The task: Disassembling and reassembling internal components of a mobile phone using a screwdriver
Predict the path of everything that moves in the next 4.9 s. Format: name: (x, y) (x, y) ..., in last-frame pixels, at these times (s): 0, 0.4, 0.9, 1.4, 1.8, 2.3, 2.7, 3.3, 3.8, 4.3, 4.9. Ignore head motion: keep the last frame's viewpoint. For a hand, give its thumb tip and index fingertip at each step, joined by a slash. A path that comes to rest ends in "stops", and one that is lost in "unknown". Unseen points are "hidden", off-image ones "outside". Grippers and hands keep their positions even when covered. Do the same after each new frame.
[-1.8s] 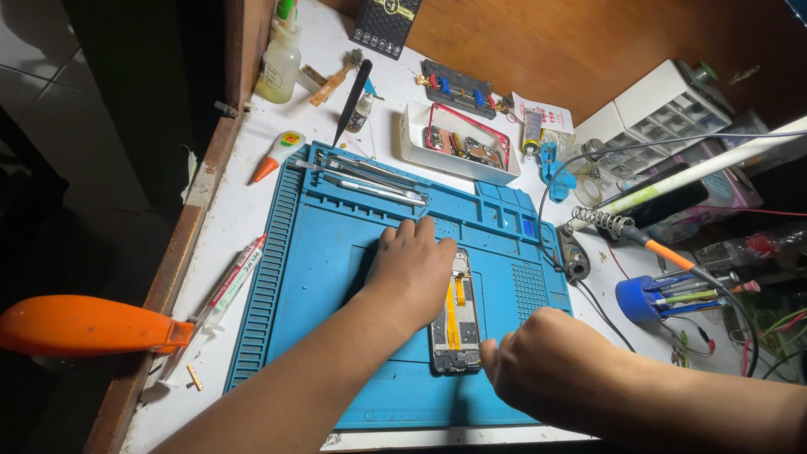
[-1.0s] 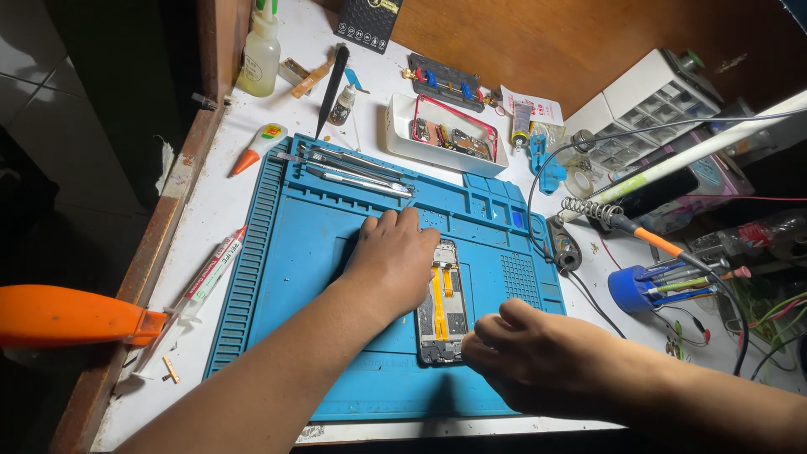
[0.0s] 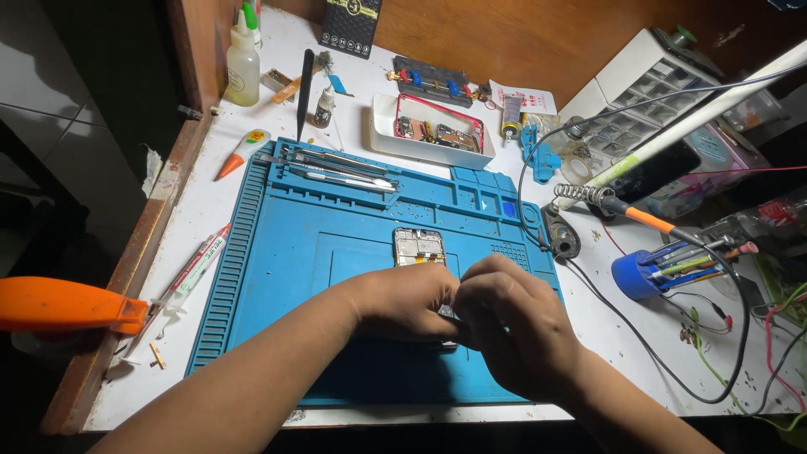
opened mobile phone with orange flex cables: (420, 259) (421, 252) (421, 252) (421, 252) (427, 287) (425, 290) (425, 289) (422, 290) (428, 291) (431, 275) (427, 287)
small gold precision screwdriver: (450, 311) (491, 314) (476, 322) (473, 325) (446, 331) (484, 329) (472, 333) (450, 345) (527, 309) (506, 343) (496, 334)
left hand: (466, 340)/(463, 337) (471, 352)/(471, 340) (460, 345)/(474, 343) (462, 345)/(470, 335) (412, 263)/(398, 253) (412, 266)/(401, 248) (412, 267)/(403, 245) (410, 269)/(397, 255) (411, 269)/(408, 256) (419, 368)/(429, 356) (404, 251)/(396, 232)
right hand: (471, 299)/(466, 304) (481, 303)/(518, 323) (482, 309)/(492, 313) (551, 293)/(520, 322) (510, 349)/(513, 361) (512, 319)/(490, 331) (475, 337)/(507, 352) (483, 359)/(447, 336) (531, 322)/(529, 307) (511, 359)/(498, 333) (509, 346)/(497, 326)

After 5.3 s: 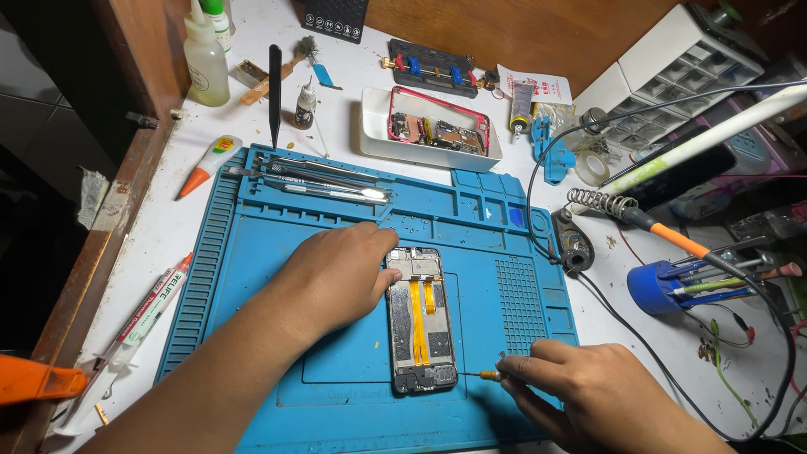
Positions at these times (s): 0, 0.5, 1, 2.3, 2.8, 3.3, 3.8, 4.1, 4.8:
small gold precision screwdriver: (497, 376) (492, 382) (464, 384) (449, 389) (459, 388) stops
left hand: (397, 276)/(387, 260) (398, 275)/(384, 262) (410, 298)/(389, 261) stops
right hand: (508, 387)/(500, 376) (504, 392)/(510, 389) (499, 388)/(518, 396) (480, 388)/(481, 372) (474, 403)/(469, 356) (479, 382)/(480, 346) (480, 380)/(483, 344) (482, 391)/(487, 365) (473, 387)/(506, 396)

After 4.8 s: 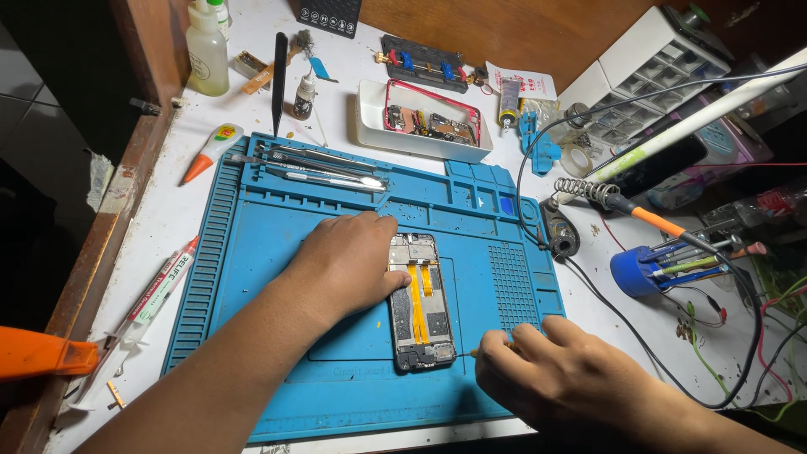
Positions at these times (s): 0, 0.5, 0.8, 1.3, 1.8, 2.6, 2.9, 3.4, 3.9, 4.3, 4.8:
small gold precision screwdriver: (474, 353) (478, 353) (506, 323) (503, 324) (503, 324) (503, 324) (507, 323) (530, 332) (560, 379) (521, 378) (580, 356)
left hand: (409, 281)/(389, 247) (409, 281)/(389, 246) (408, 280)/(388, 246) (406, 279)/(387, 248) (408, 280)/(388, 247) (404, 276)/(390, 234) (409, 279)/(389, 248) (389, 357)/(450, 281) (404, 330)/(444, 263) (410, 322)/(430, 251) (417, 338)/(406, 337)
right hand: (477, 359)/(508, 366) (485, 373)/(493, 359) (518, 338)/(514, 321) (475, 368)/(459, 348) (476, 367)/(464, 359) (505, 266)/(501, 259) (512, 338)/(514, 328) (528, 344)/(522, 330) (520, 347)/(515, 342) (479, 348)/(475, 338) (554, 302)/(535, 329)

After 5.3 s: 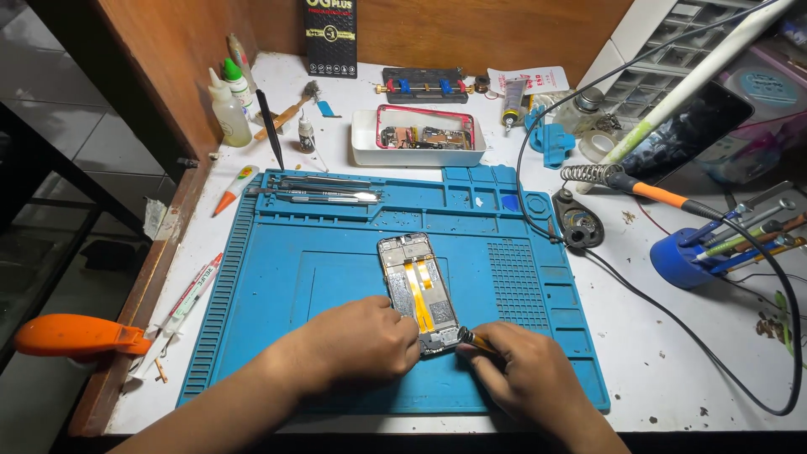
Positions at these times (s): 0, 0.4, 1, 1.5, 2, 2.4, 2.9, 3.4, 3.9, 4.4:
small gold precision screwdriver: (483, 344) (495, 352) (500, 356) (403, 331) (383, 346) (385, 344) (404, 327) (431, 265) hidden hidden
left hand: (402, 339)/(403, 339) (407, 342)/(401, 340) (385, 340)/(388, 333) (369, 319)/(394, 313) (376, 328)/(395, 311) (378, 327)/(396, 312) (411, 323)/(433, 278) (381, 305)/(385, 316) (414, 335)/(418, 344) (383, 332)/(414, 332)
right hand: (469, 356)/(474, 349) (464, 352)/(482, 357) (474, 352)/(470, 334) (444, 304)/(434, 299) (433, 310)/(436, 303) (430, 310)/(432, 304) (424, 322)/(411, 288) (507, 277)/(496, 248) (489, 341)/(476, 312) (497, 320)/(488, 303)

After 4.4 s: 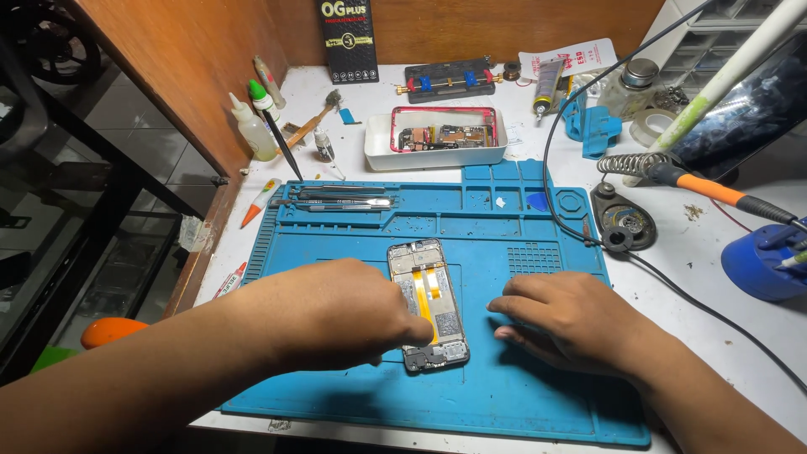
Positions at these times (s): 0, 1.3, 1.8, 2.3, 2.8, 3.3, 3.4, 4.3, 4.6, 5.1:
opened mobile phone with orange flex cables: (427, 304) (427, 304) (420, 292) (399, 291) (392, 305) (387, 302) (383, 302) (322, 277) (322, 277) (357, 299)
small gold precision screwdriver: hidden (377, 260) (385, 259) (382, 258) (374, 261) (383, 282) (387, 296) (362, 332) (429, 323) (426, 332)
left hand: (370, 341)/(406, 342) (372, 271)/(362, 269) (393, 274)/(373, 262) (389, 274)/(369, 263) (372, 266)/(369, 267) (369, 289)/(379, 280) (370, 301)/(379, 294) (374, 347)/(367, 330) (412, 342)/(395, 332) (373, 356)/(392, 312)
right hand: (500, 331)/(492, 312) (478, 334)/(470, 323) (408, 348)/(427, 352) (395, 345)/(406, 342) (483, 198)/(483, 194) (448, 364)/(469, 334) (439, 367)/(458, 348) (446, 353)/(430, 311) (426, 344)/(417, 297) (421, 362)/(425, 303)

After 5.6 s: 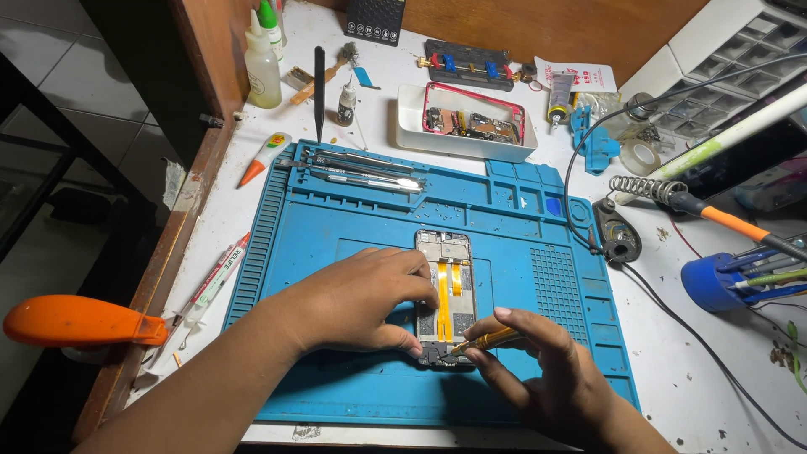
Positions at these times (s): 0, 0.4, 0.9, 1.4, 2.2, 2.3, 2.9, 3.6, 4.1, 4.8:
opened mobile phone with orange flex cables: (445, 299) (444, 297) (439, 300) (424, 304) (415, 306) stops
small gold precision screwdriver: (496, 337) (491, 335) (468, 345) (451, 352) (442, 356) (439, 354) (455, 354) (439, 359) (451, 360) (430, 359)
left hand: (413, 355)/(433, 311) (413, 355)/(433, 313) (412, 354)/(433, 312) (416, 360)/(431, 309) (420, 371)/(445, 311) (421, 359)/(447, 318) (423, 358)/(420, 287) (432, 359)/(428, 289) (432, 358)/(427, 288) (436, 368)/(439, 287)
right hand: (477, 366)/(503, 315) (474, 367)/(493, 312) (490, 340)/(534, 352) (479, 365)/(501, 374) (479, 354)/(489, 357) (471, 361)/(481, 355) (466, 355)/(477, 380) (454, 373)/(476, 365) (449, 358)/(468, 397) (449, 362)/(473, 387)

